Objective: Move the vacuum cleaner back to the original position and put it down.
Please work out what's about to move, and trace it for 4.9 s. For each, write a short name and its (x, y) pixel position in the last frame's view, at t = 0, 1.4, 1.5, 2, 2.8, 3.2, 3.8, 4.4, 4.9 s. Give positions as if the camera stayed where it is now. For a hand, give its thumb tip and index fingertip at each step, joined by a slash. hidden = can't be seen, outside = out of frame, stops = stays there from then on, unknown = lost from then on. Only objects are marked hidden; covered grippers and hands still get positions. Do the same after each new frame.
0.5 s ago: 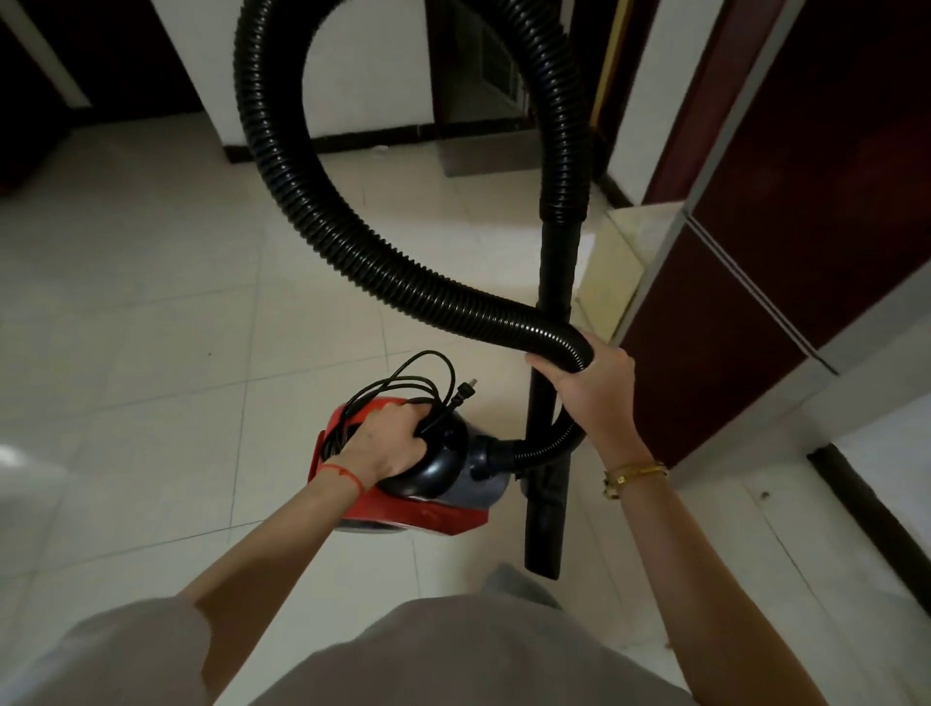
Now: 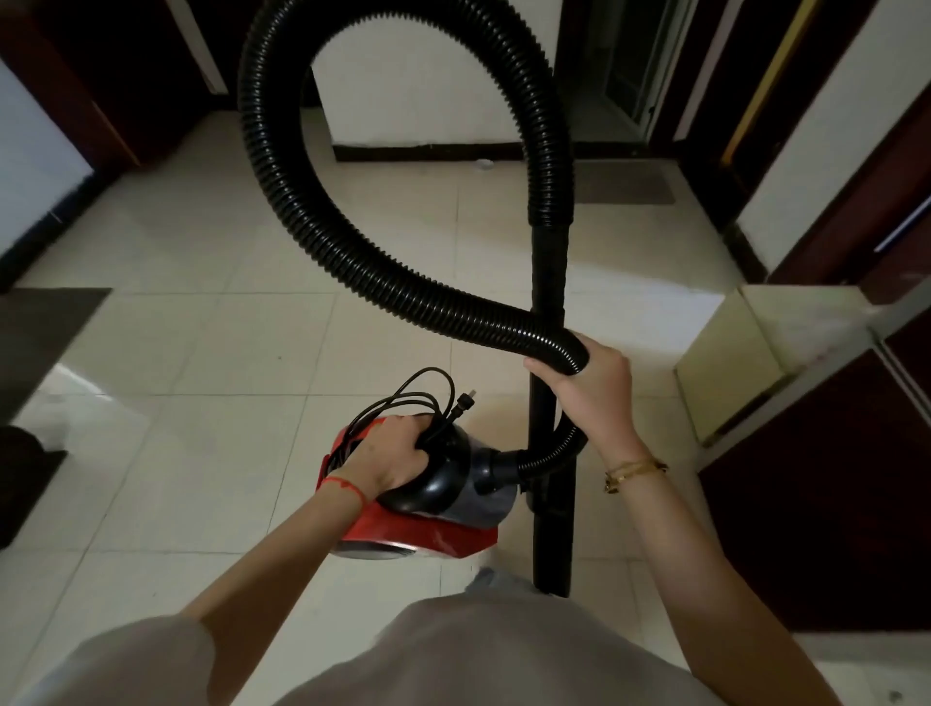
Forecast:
red and black vacuum cleaner with hose: (444, 483) (349, 153) (348, 144) (345, 81) (326, 33) (340, 26) (364, 48) (384, 116) (387, 128)
left hand: (415, 452)/(440, 429) (336, 153)/(349, 151) (335, 145)/(345, 144) (334, 87)/(340, 87) (322, 38)/(328, 40) (335, 32)/(342, 32) (360, 55)/(368, 55) (381, 122)/(386, 121) (383, 134)/(388, 133)
right hand: (524, 359)/(537, 334) (380, 79)/(389, 70) (376, 73)/(385, 65) (366, 24)/(371, 16) outside outside (386, 23)/(388, 18) (404, 98)/(406, 92) (405, 112)/(407, 106)

